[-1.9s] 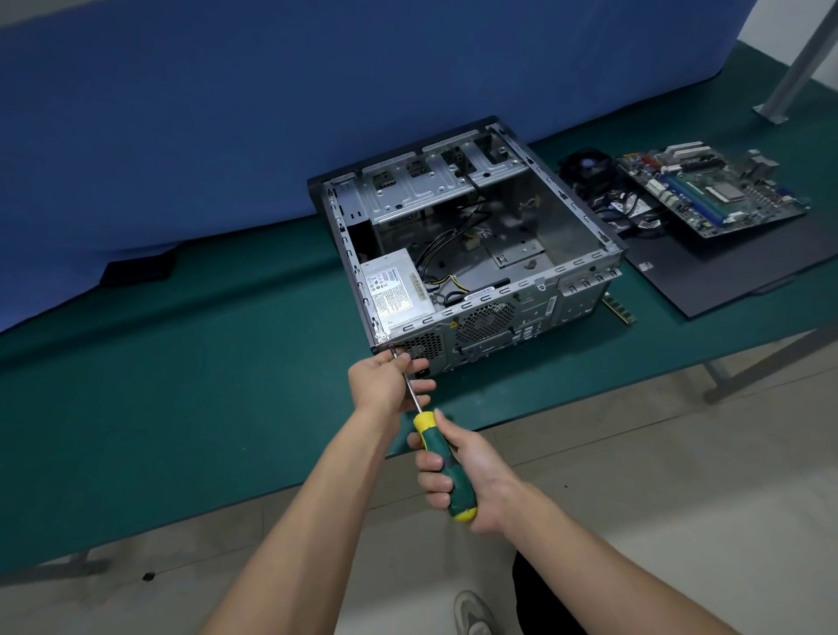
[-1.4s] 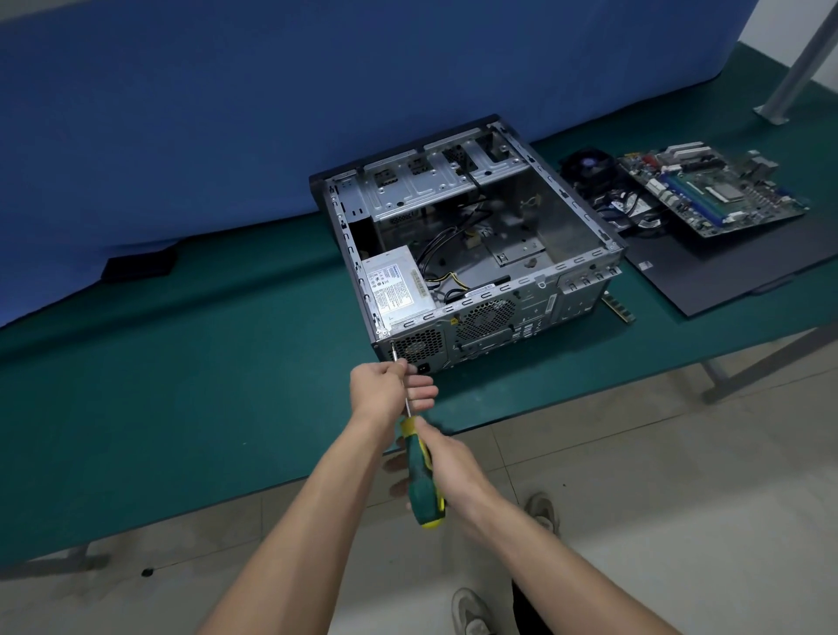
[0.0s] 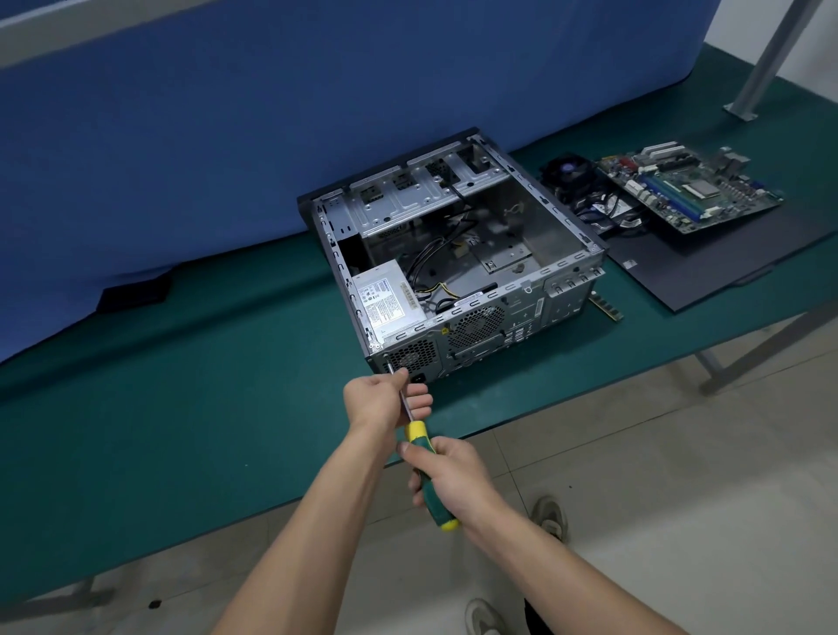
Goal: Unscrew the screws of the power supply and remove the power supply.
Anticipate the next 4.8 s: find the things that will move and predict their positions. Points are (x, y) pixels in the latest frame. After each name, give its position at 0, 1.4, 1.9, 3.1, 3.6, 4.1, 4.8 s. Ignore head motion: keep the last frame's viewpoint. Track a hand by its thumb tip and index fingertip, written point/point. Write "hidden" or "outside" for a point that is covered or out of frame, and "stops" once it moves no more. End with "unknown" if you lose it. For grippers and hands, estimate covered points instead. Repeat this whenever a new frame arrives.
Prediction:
green and yellow screwdriver: (423, 449) (455, 418) (548, 346) (602, 184) (548, 215) (584, 195) (560, 318)
left hand: (406, 373)/(410, 381) (393, 358)/(398, 359) (425, 326)/(441, 340) (560, 178)/(553, 185) (529, 185)/(533, 184) (531, 175)/(533, 184) (512, 293)/(532, 282)
right hand: (399, 441)/(406, 460) (443, 424)/(460, 425) (503, 344)/(527, 364) (576, 196)/(579, 193) (543, 215)/(543, 220) (569, 197)/(568, 201) (551, 308)/(546, 332)

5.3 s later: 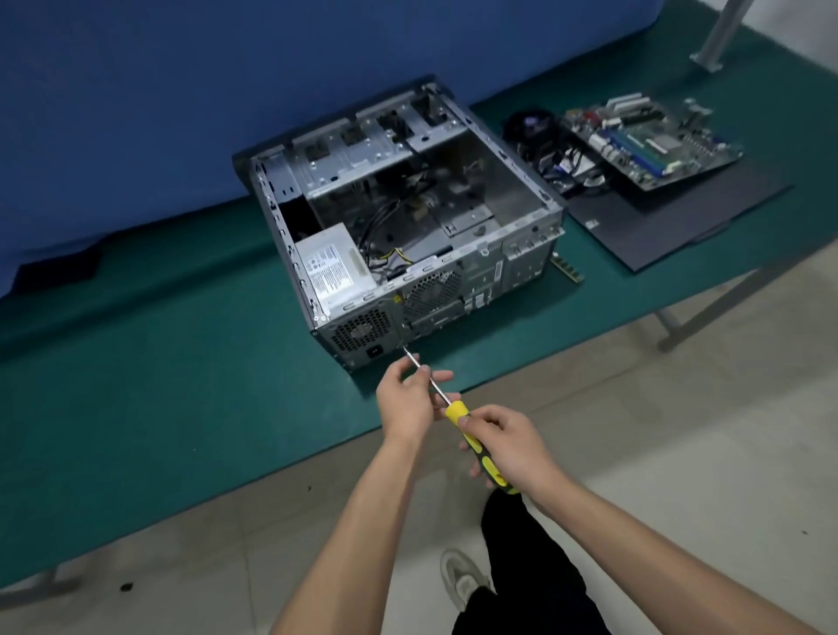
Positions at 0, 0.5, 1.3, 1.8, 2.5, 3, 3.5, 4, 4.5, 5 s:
green and yellow screwdriver: (463, 422) (456, 417) (428, 420) (401, 427) (400, 430) (401, 432) (400, 432) (397, 430) (389, 429) (385, 437)
left hand: (422, 369)/(420, 356) (429, 376)/(409, 359) (391, 387)/(367, 367) (367, 385)/(352, 369) (366, 385)/(354, 368) (366, 383)/(352, 367) (365, 386)/(347, 374) (361, 381)/(353, 371) (372, 386)/(374, 393) (367, 387)/(373, 393)
right hand: (454, 417)/(456, 431) (457, 410)/(451, 426) (429, 413)/(428, 428) (403, 422)/(397, 436) (404, 424)/(395, 436) (403, 424)/(390, 447) (405, 423)/(392, 446) (404, 421)/(393, 445) (379, 430)/(398, 454) (365, 443)/(389, 443)

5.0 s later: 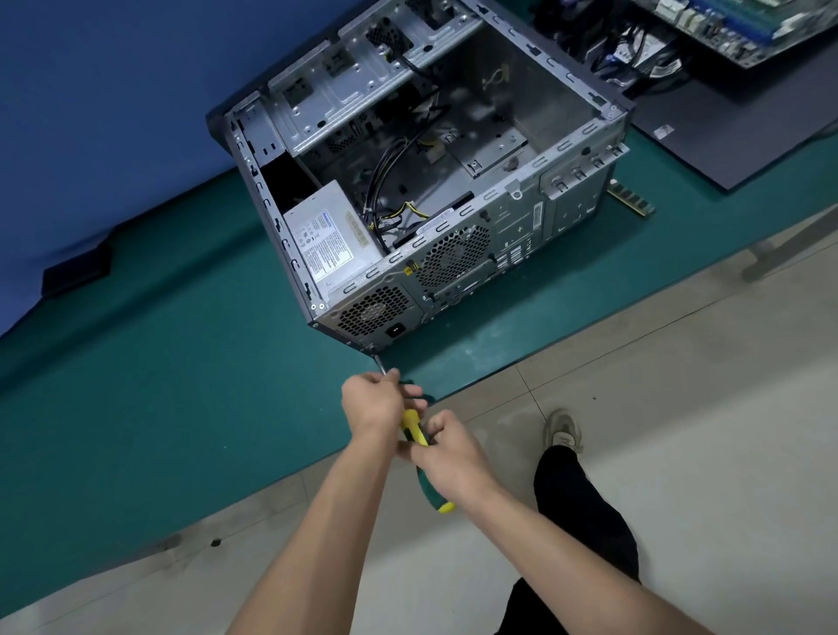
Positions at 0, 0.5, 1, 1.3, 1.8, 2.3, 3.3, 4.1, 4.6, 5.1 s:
green and yellow screwdriver: (415, 432) (423, 433) (428, 429) (423, 430) (419, 432) (425, 428) (456, 398) (592, 168) (746, 17) (585, 82)
left hand: (390, 372)/(398, 380) (390, 374)/(400, 375) (398, 372)/(408, 377) (393, 369)/(411, 371) (401, 371)/(405, 379) (394, 371)/(401, 377) (382, 350)/(389, 346) (488, 184)/(494, 207) (502, 123)/(511, 138) (485, 147)/(498, 171)
right hand: (393, 440)/(420, 439) (408, 418)/(409, 442) (409, 417)/(418, 434) (408, 424)/(407, 451) (404, 434)/(413, 444) (402, 425)/(424, 433) (446, 393)/(456, 380) (501, 182)/(519, 202) (674, 43)/(687, 46) (564, 87)/(560, 98)

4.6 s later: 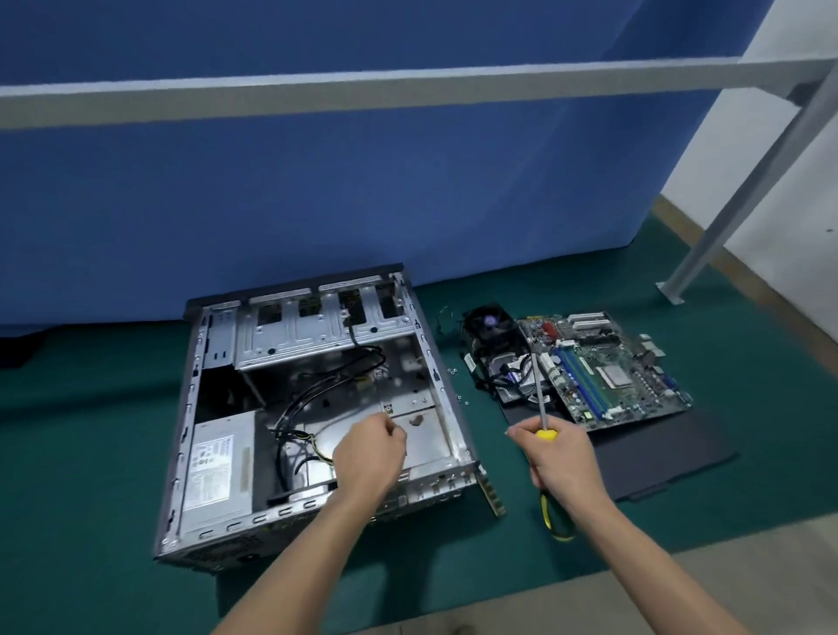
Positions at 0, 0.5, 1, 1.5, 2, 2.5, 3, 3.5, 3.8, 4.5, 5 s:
green and yellow screwdriver: (547, 441) (481, 387) (474, 389) (489, 441) (498, 473) stops
gray metal power supply: (227, 467) (227, 467) (227, 467) (227, 467) (227, 467) (227, 467) (225, 462) (225, 457) (224, 456) (230, 438) (255, 434)
left hand: (393, 424)/(398, 434) (381, 428)/(384, 451) (381, 428)/(384, 452) (380, 429)/(383, 451) (354, 431)/(361, 419) (249, 534)/(260, 448) (249, 526)/(254, 449) (232, 529)/(245, 450) (247, 499)/(250, 441) (185, 449)/(187, 424) (181, 444)/(186, 410)
right hand: (509, 431)/(514, 440) (466, 384)/(463, 388) (461, 386)/(463, 391) (477, 428)/(492, 427) (433, 412)/(441, 427) (274, 484)/(305, 511) (279, 480)/(302, 501) (285, 488)/(309, 511) (288, 488)/(310, 514) (249, 441)/(279, 437) (241, 413)/(288, 401)

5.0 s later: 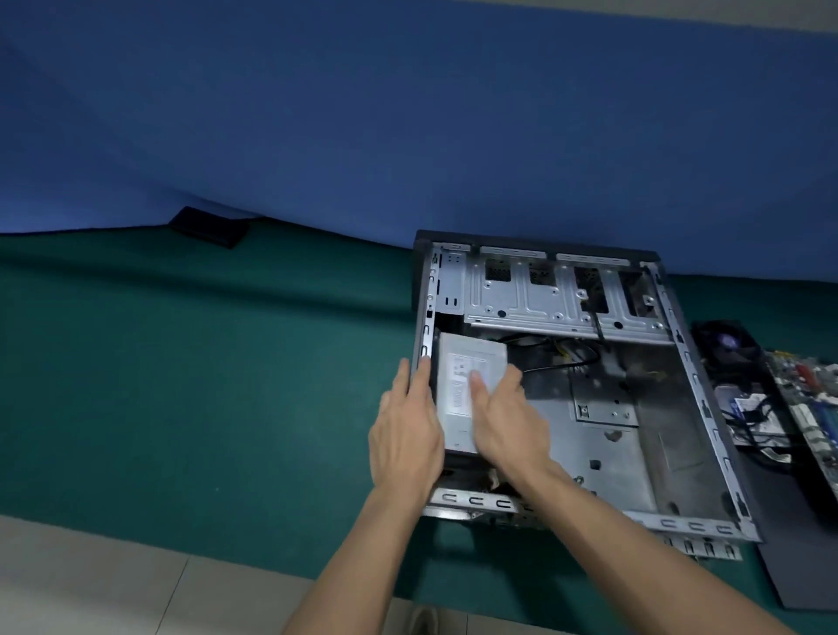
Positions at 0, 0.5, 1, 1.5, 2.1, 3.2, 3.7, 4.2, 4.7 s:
gray metal power supply: (471, 393) (493, 404) (576, 385) (769, 395) (724, 397) outside outside outside (818, 383)
left hand: (422, 386)/(424, 350) (423, 393)/(425, 349) (427, 391)/(428, 337) (581, 395)/(591, 332) (514, 362)/(528, 336) (639, 289)/(655, 299) outside outside (798, 374)/(771, 384)
right hand: (475, 370)/(506, 368) (488, 413)/(537, 368) (596, 399)/(539, 292) (789, 407)/(705, 267) (767, 429)/(739, 260) outside outside outside outside

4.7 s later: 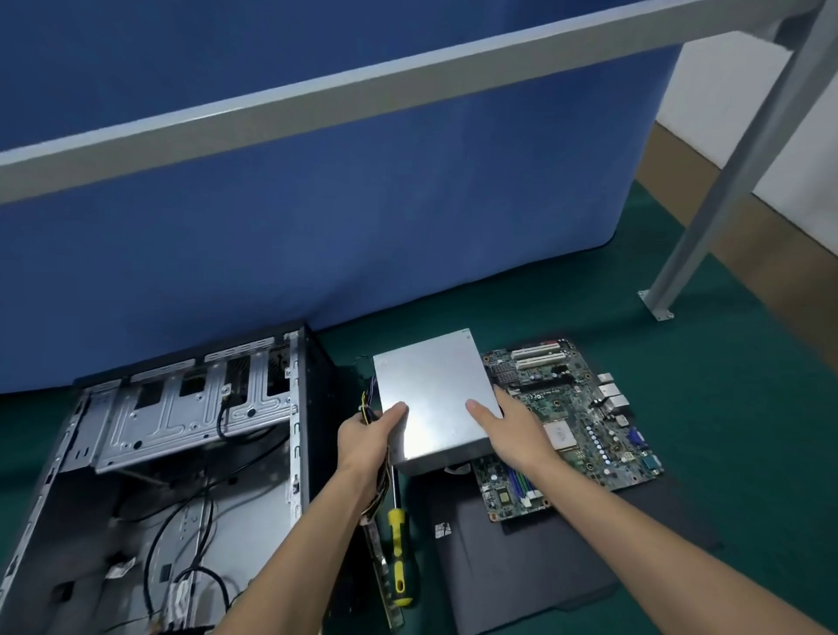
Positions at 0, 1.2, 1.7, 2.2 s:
gray metal power supply: (435, 402) (394, 420) (384, 429) (381, 443)
left hand: (402, 406)/(396, 419) (346, 445)/(340, 429) (341, 460)/(345, 446) (349, 459)/(337, 472)
right hand: (466, 397)/(481, 381) (422, 435)/(445, 436) (406, 429)/(435, 442) (410, 443)/(441, 444)

